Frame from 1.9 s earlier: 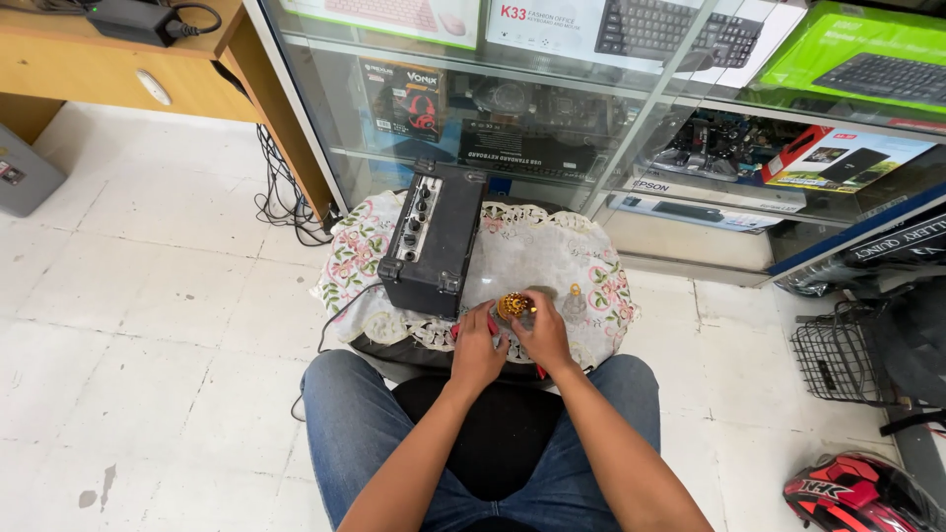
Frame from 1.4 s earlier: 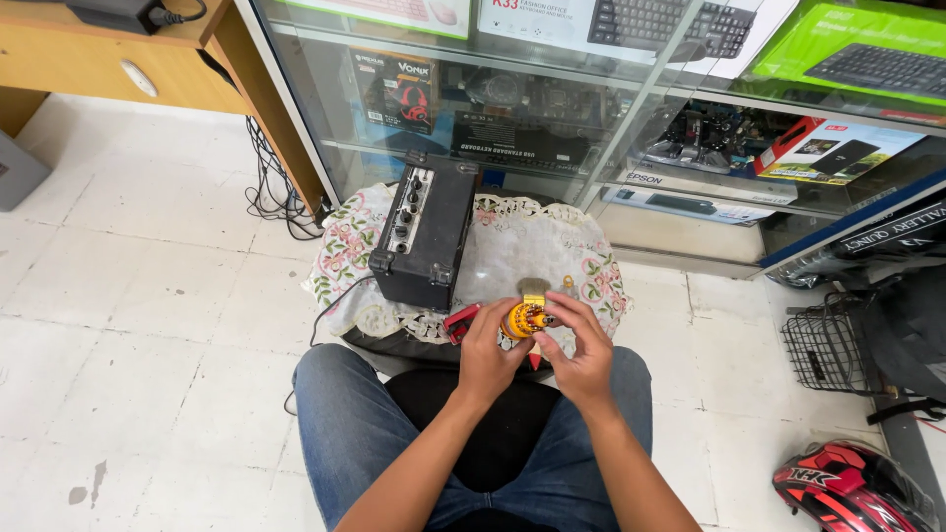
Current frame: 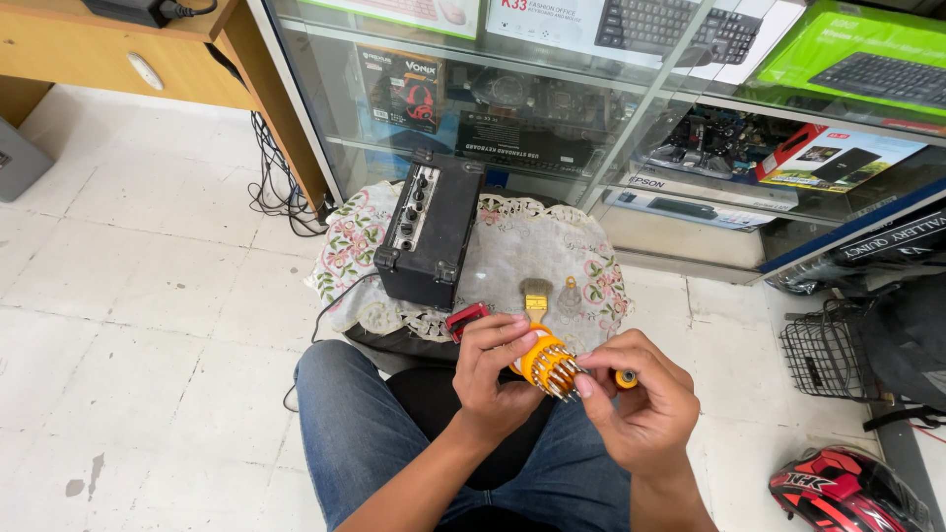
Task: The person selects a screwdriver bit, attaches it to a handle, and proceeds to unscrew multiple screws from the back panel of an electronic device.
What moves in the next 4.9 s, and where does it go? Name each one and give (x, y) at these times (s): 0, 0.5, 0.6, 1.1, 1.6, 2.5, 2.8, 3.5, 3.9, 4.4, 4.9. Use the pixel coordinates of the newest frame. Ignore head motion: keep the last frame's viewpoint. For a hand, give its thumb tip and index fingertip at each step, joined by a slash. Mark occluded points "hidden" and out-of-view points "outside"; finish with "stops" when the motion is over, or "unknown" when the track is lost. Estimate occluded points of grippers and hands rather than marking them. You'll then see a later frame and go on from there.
yellow round bit holder: (544, 364) (550, 378) (551, 380) (554, 391) (558, 398) (569, 402) (570, 406) (537, 372) (544, 361) (519, 316) (514, 306)
red and yellow screwdriver handle: (625, 378) (636, 397) (638, 398) (646, 409) (651, 424) (668, 405) (669, 406) (628, 382) (653, 363) (647, 372) (591, 390)
small silver screwdriver bit: hidden hidden hidden hidden hidden hidden hidden hidden (602, 339) (616, 341) (562, 371)
left hand: (563, 355)/(534, 338) (559, 367)/(533, 362) (561, 367)/(534, 364) (577, 378)/(534, 370) (578, 396)/(539, 371) (586, 397)/(556, 375) (582, 399)/(556, 379) (568, 380)/(528, 349) (563, 360)/(532, 333) (531, 331)/(515, 301) (522, 321)/(507, 294)
right hand: (577, 373)/(581, 362) (585, 392)/(594, 376) (582, 393)/(595, 379) (577, 411)/(598, 384) (581, 426)/(600, 401) (620, 395)/(625, 391) (622, 399)/(622, 390) (576, 364)/(578, 355) (618, 339)/(621, 338) (636, 341)/(634, 345) (572, 361)/(570, 364)

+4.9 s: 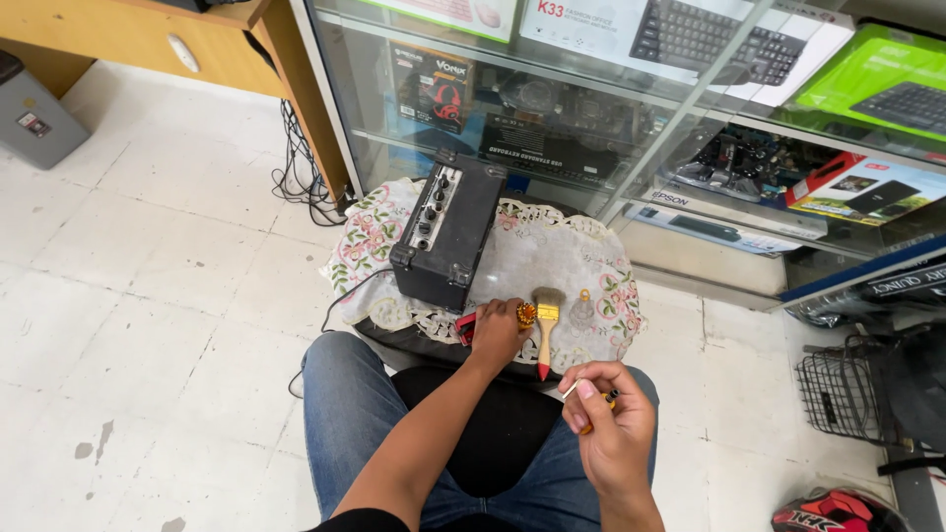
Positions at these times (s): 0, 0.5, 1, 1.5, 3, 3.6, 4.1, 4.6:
red and yellow screwdriver handle: (597, 412) (602, 390) (577, 394) (549, 395) (564, 399) (560, 397) (524, 292) (495, 237)
small silver screwdriver bit: (569, 390) (580, 360) (542, 365) (504, 349) (517, 373) (524, 372) (481, 294) (463, 257)
left hand: (531, 331)/(519, 302) (533, 347)/(530, 327) (535, 376)/(536, 342) (502, 356)/(501, 347) (512, 379)/(513, 370) (517, 374)/(518, 368) (470, 303)/(469, 296) (451, 261)/(455, 258)
right hand: (581, 381)/(578, 384) (587, 361)/(592, 356) (543, 376)/(553, 379) (529, 386)/(524, 361) (527, 403)/(535, 378) (532, 392)/(548, 378) (520, 292)/(534, 277) (491, 234)/(505, 216)

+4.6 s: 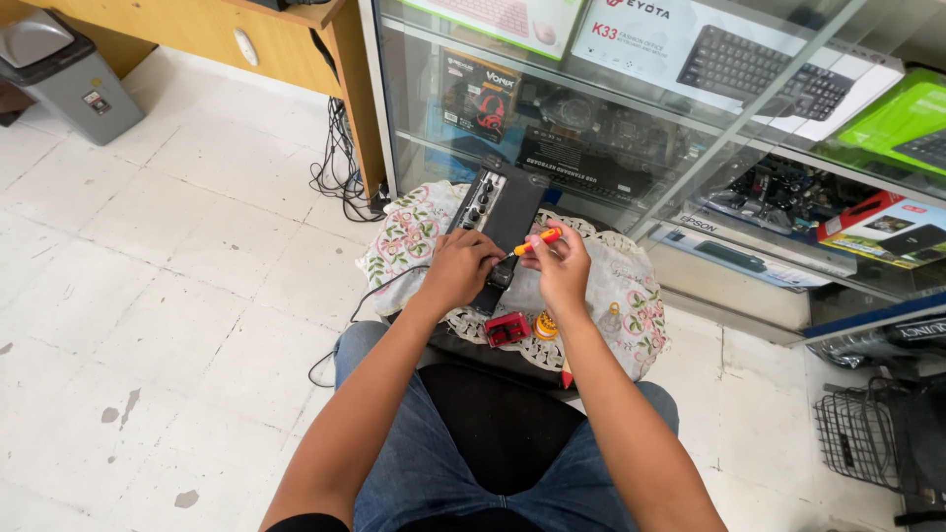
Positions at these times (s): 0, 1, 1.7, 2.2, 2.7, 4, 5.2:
red and yellow screwdriver handle: (538, 241) (506, 240) (504, 239) (503, 248) (504, 248) (503, 249) (575, 331)
small silver screwdriver bit: (506, 257) hidden hidden hidden hidden hidden (505, 338)
left hand: (495, 260)/(498, 258) (492, 262)/(497, 257) (502, 258)/(504, 246) (505, 261)/(506, 247) (503, 261)/(504, 248) (504, 263)/(503, 245) (512, 347)/(509, 334)
right hand: (536, 237)/(550, 221) (499, 244)/(500, 218) (504, 234)/(493, 218) (503, 235)/(507, 227) (500, 234)/(508, 228) (504, 235)/(496, 224) (559, 329)/(568, 311)

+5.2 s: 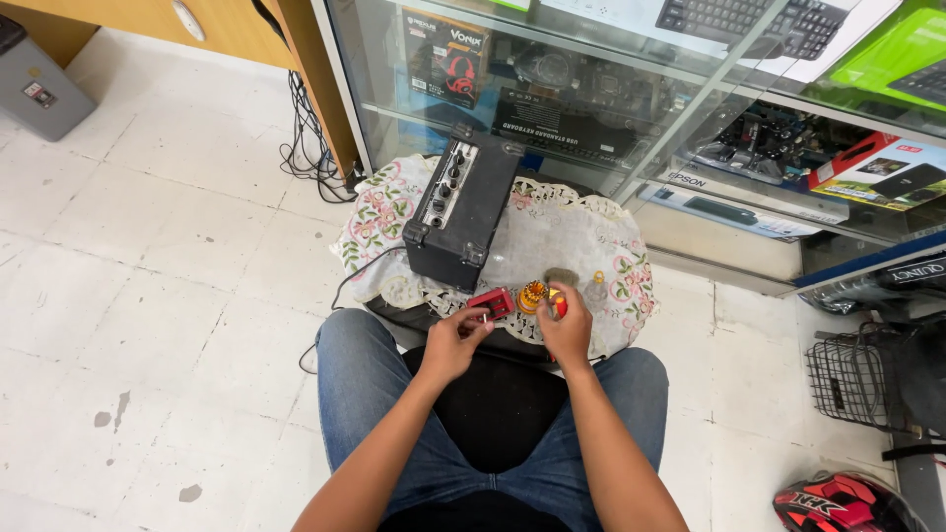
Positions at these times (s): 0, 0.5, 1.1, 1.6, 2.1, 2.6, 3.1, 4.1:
red and yellow screwdriver handle: (557, 304) (553, 297) (596, 299) (561, 274) (493, 238) (487, 242) (486, 240) (473, 246)
small silver screwdriver bit: (485, 318) (492, 321) (502, 298) (512, 275) stops
left hand: (492, 327)/(489, 313) (495, 332)/(495, 317) (505, 286)/(506, 281) (495, 297)/(494, 288) (479, 269)/(459, 244) stops
right hand: (540, 303)/(549, 284) (548, 301)/(544, 292) (578, 293)/(577, 287) (532, 272)/(536, 269) (481, 242)/(475, 239) (487, 249)/(474, 242) (486, 247)/(477, 243) (482, 254)/(472, 248)

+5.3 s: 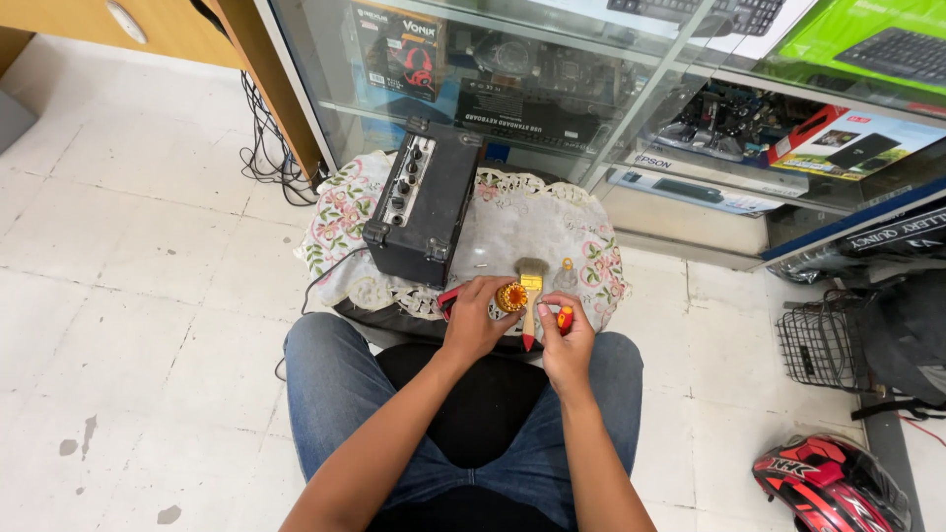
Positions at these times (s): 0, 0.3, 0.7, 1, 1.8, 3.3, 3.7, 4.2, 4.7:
yellow round bit holder: (510, 297) (514, 313) (527, 333) (532, 349) (540, 364) (529, 385) (535, 385) (536, 381) (541, 369)
red and yellow screwdriver handle: (565, 318) (568, 342) (595, 377) (603, 402) (621, 417) (644, 403) (650, 397) (644, 396) (637, 397)
small silver screwdriver bit: hidden (542, 317) (563, 345) (566, 360) hidden hidden hidden hidden hidden
left hand: (520, 316)/(515, 280) (522, 327)/(516, 289) (539, 338)/(527, 306) (550, 352)/(529, 331) (551, 365)/(536, 335) (569, 393)/(515, 333) (575, 410)/(516, 333) (569, 413)/(507, 316) (531, 384)/(524, 310)
right hand: (543, 304)/(545, 298) (545, 319)/(552, 311) (562, 343)/(577, 343) (571, 369)/(586, 371) (588, 376)/(595, 377) (595, 369)/(598, 355) (593, 361)/(596, 356) (588, 359)/(587, 348) (580, 363)/(584, 337)

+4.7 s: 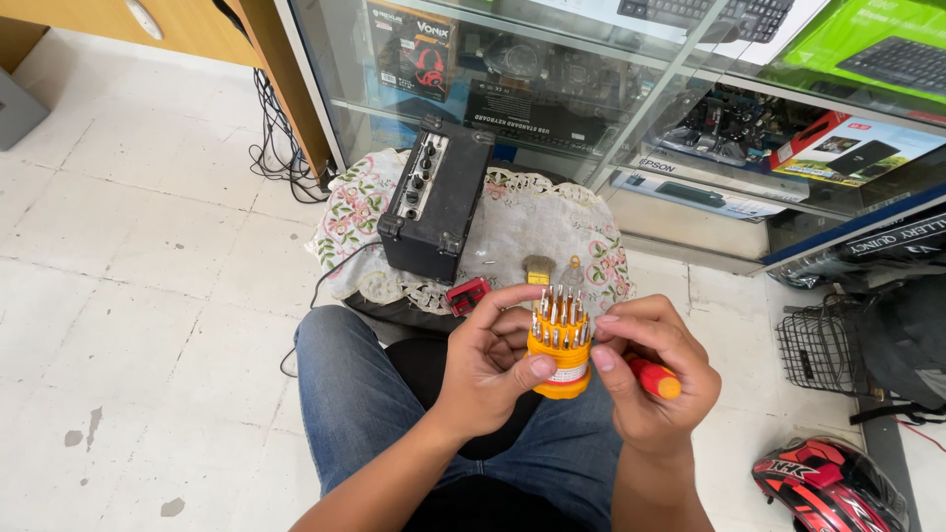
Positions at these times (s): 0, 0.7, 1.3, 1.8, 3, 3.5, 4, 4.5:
yellow round bit holder: (560, 352) (566, 356) (563, 365) (565, 370) (557, 369) (546, 367) stops
red and yellow screwdriver handle: (655, 378) (663, 413) (652, 429) (663, 430) (670, 435) (668, 436) (677, 436) (674, 427)
left hand: (552, 365)/(543, 296) (549, 386)/(570, 313) (558, 414)/(576, 317) (566, 416)/(573, 330) (573, 417)/(564, 330) (564, 414)/(552, 330) (564, 421)/(553, 337) (559, 421)/(550, 341)
right hand: (600, 345)/(603, 322) (595, 381)/(610, 368) (580, 396)/(606, 381) (594, 401)/(610, 384) (606, 396)/(607, 377) (602, 399)/(608, 385) (613, 401)/(622, 380) (615, 396)/(622, 375)

